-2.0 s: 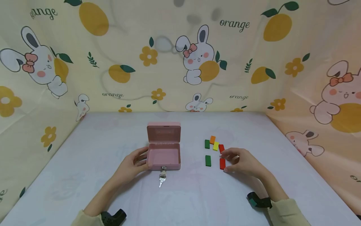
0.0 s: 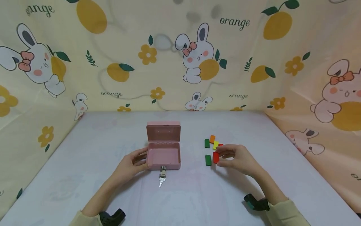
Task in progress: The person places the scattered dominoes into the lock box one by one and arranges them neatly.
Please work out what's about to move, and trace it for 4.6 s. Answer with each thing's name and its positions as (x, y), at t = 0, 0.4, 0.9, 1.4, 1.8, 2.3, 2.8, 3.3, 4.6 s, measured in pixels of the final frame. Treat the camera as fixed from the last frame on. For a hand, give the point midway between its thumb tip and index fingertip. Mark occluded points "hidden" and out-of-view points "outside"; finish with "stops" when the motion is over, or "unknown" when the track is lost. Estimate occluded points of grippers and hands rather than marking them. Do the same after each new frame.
red domino: (216, 158) (211, 154) (197, 151) (181, 151) (170, 150) (155, 152) (152, 155) (151, 157) (150, 158)
right hand: (219, 157) (214, 154) (201, 150) (186, 150) (173, 149) (159, 151) (156, 153) stops

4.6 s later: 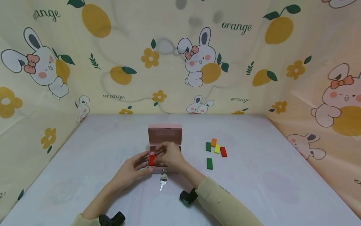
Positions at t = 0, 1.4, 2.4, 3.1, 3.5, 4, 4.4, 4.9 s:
right hand: (158, 156) (200, 149) (215, 159) (214, 161) stops

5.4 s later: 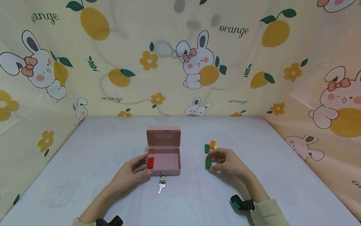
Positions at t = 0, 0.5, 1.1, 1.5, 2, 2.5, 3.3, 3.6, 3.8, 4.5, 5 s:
green domino: (208, 163) (208, 162) (206, 162) (204, 161) (202, 157) (190, 157) (169, 157) (165, 158) (163, 159) (159, 159) (157, 158)
right hand: (212, 162) (212, 162) (210, 162) (207, 161) (205, 157) (194, 157) (172, 157) (168, 158) (167, 158) (163, 159) (160, 157)

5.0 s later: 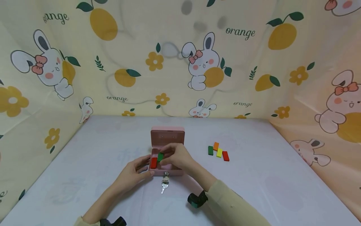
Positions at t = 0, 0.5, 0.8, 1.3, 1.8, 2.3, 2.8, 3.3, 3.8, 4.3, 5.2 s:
right hand: (164, 157) (163, 160) (163, 161) (163, 162) (163, 161) (163, 159) (163, 158) (164, 156) (175, 152) (210, 141) (230, 151)

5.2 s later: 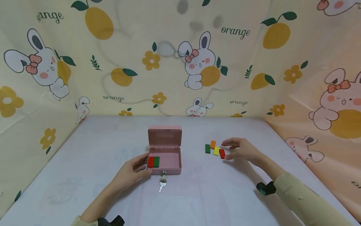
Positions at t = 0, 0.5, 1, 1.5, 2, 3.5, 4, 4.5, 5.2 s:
red domino: (222, 154) (222, 154) (222, 155) (222, 155) (222, 155) (222, 153) (222, 151) (217, 152) (211, 154)
right hand: (227, 149) (227, 151) (226, 151) (225, 152) (225, 152) (226, 150) (225, 149) (222, 150) (215, 153)

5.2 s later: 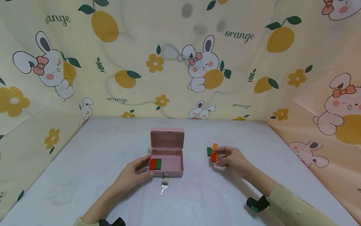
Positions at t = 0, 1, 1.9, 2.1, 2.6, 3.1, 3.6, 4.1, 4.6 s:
red domino: (213, 157) (201, 157) (187, 160) (184, 161) (179, 160) (176, 161) (173, 160) (168, 161) (165, 163)
right hand: (218, 156) (205, 157) (191, 159) (188, 160) (182, 158) (180, 159) (178, 159) (173, 159) (169, 162)

